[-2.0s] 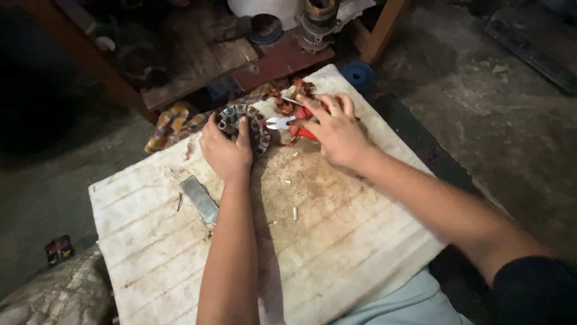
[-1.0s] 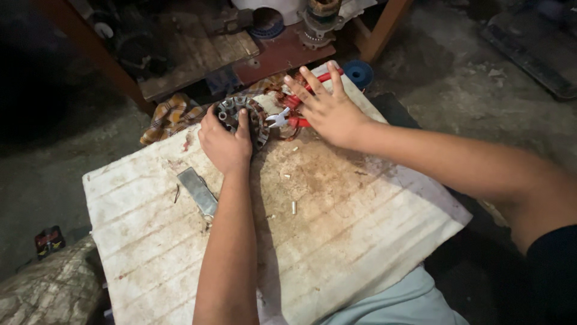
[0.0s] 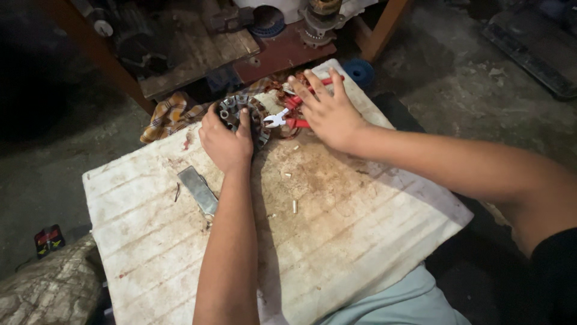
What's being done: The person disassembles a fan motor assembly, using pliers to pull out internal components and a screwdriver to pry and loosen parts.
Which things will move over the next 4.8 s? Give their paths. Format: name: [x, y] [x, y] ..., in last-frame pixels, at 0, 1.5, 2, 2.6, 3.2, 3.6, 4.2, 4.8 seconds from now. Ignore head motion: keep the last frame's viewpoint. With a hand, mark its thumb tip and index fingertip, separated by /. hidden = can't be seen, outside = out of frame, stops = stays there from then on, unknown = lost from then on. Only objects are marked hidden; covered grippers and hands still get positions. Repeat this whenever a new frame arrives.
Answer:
round fan motor stator with shaft: [242, 120] [240, 118] [240, 113] [235, 107] [240, 98] [245, 97] [242, 115] [240, 112]
red-handled cutting pliers: [300, 110] [296, 107] [300, 102] [274, 99] [277, 95] [279, 88] [274, 92] [272, 92]
left hand: [244, 111]/[214, 105] [239, 113]/[209, 105] [237, 111]/[213, 102] [249, 109]/[195, 100] [271, 128]/[200, 80] [216, 120]/[197, 97] [260, 124]/[214, 104] [255, 121]/[214, 108]
right hand: [320, 124]/[319, 107] [319, 114]/[323, 110] [325, 119]/[307, 110] [252, 136]/[266, 118] [262, 121]/[267, 88] [268, 112]/[269, 87] [269, 116]/[272, 97] [270, 113]/[271, 98]

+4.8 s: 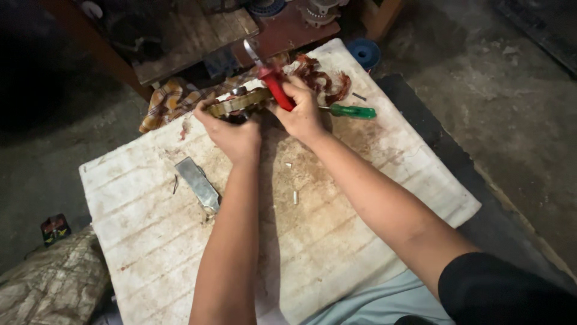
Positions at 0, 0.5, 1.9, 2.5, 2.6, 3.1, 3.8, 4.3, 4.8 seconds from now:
round fan motor stator with shaft: [240, 103] [228, 103] [215, 105] [216, 108] [216, 110] [211, 104] [223, 102] [210, 103] [226, 96]
red-handled cutting pliers: [272, 81] [286, 111] [316, 173] stops
green-handled screwdriver: [337, 109] [337, 109] [325, 117] [275, 103] [269, 103] [240, 96] [259, 86] [239, 121] [255, 69]
left hand: [255, 112]/[212, 99] [232, 116]/[196, 94] [224, 111]/[185, 104] [223, 106]/[186, 103] [224, 103]/[186, 104] [223, 113]/[179, 103] [232, 112]/[192, 100] [228, 110]/[184, 104] [236, 115]/[191, 94]
right hand: [271, 103]/[271, 87] [314, 129]/[279, 121] [339, 137]/[336, 124] [298, 100]/[291, 83] [292, 99]/[287, 82] [263, 96]/[277, 88] [282, 88]/[265, 75] [262, 146]/[254, 106] [279, 76]/[255, 68]

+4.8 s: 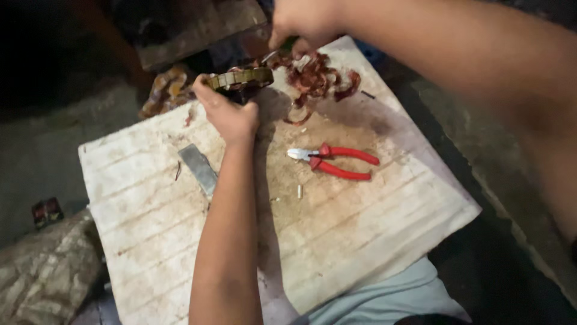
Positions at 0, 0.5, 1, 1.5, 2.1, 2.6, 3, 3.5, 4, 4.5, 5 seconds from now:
round fan motor stator with shaft: [238, 79] [234, 89] [242, 87] [243, 87] [244, 86] [248, 90] [235, 94] [243, 88] [244, 87] [245, 87] [248, 97]
red-handled cutting pliers: [333, 161] [333, 161] [333, 161] [335, 120] [304, 87] [309, 94] [289, 94] [326, 92] [320, 109] [328, 99] [332, 102]
green-handled screwdriver: [282, 48] [279, 23] [337, 89] [357, 89] stops
left hand: [247, 100]/[203, 75] [240, 108]/[203, 79] [248, 106]/[205, 75] [252, 99]/[210, 74] [249, 104]/[211, 75] [252, 103]/[217, 76] [252, 102]/[215, 81] [246, 103]/[212, 76] [249, 102]/[210, 72] [251, 118]/[208, 96] [244, 67]/[232, 65]
right hand: [295, 62]/[271, 53] [293, 41]/[278, 32] [338, 123]/[349, 81] [342, 138]/[327, 127] [315, 112]/[311, 105] [330, 103]/[316, 108] [304, 104]/[292, 96] [327, 104]/[313, 76] [311, 144]/[284, 109] [306, 129]/[290, 106] [308, 131]/[289, 108]

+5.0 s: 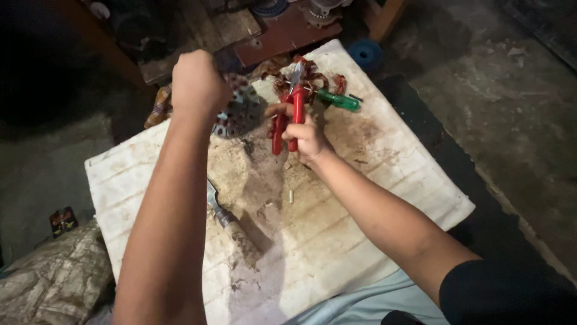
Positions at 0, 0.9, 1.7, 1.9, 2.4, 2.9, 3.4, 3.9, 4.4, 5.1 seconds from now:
round fan motor stator with shaft: [230, 107] [239, 125] [232, 116] [238, 113] [237, 113] stops
red-handled cutting pliers: [291, 107] [294, 104] [293, 109] [292, 110] [288, 114] [286, 101] [280, 108] [282, 116] [293, 140] [294, 132]
left hand: [224, 79]/[213, 78] [242, 117]/[230, 92] [238, 102]/[201, 90] [244, 105]/[204, 88] [246, 100]/[205, 94] [237, 105]/[202, 86] [238, 100]/[206, 88] [237, 102]/[200, 90] [239, 102]/[201, 96] [240, 101]/[198, 97]
right hand: [288, 134]/[269, 114] [292, 133]/[279, 115] [281, 139]/[278, 121] [278, 142]/[282, 132] [282, 146]/[278, 132] [273, 130]/[270, 124] [269, 135]/[270, 132] [286, 147]/[279, 135] [310, 153]/[289, 155] [300, 143]/[288, 148]

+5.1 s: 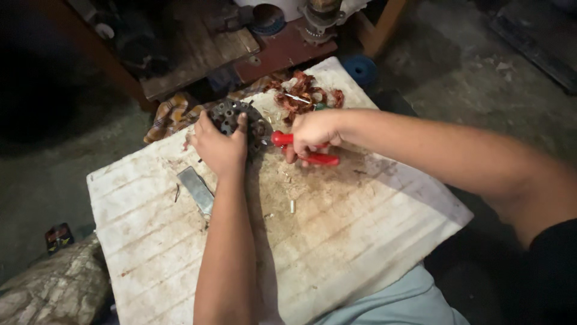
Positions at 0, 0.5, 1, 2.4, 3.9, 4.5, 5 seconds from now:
right hand: [303, 157]/[291, 162] [292, 158]/[306, 162] [307, 176]/[310, 167] [311, 164]/[292, 165] [306, 162]/[310, 147] [294, 148]/[305, 146] [304, 164]/[315, 143]

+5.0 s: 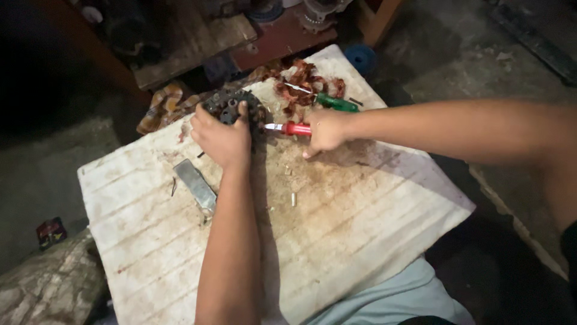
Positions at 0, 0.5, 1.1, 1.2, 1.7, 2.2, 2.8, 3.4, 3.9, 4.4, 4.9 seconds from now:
right hand: [306, 157]/[316, 136] [316, 144]/[313, 126] [298, 141]/[300, 128] [298, 145]/[299, 115] [304, 160]/[317, 137] [319, 138]/[312, 119] [314, 140]/[300, 138] [312, 142]/[300, 138] stops

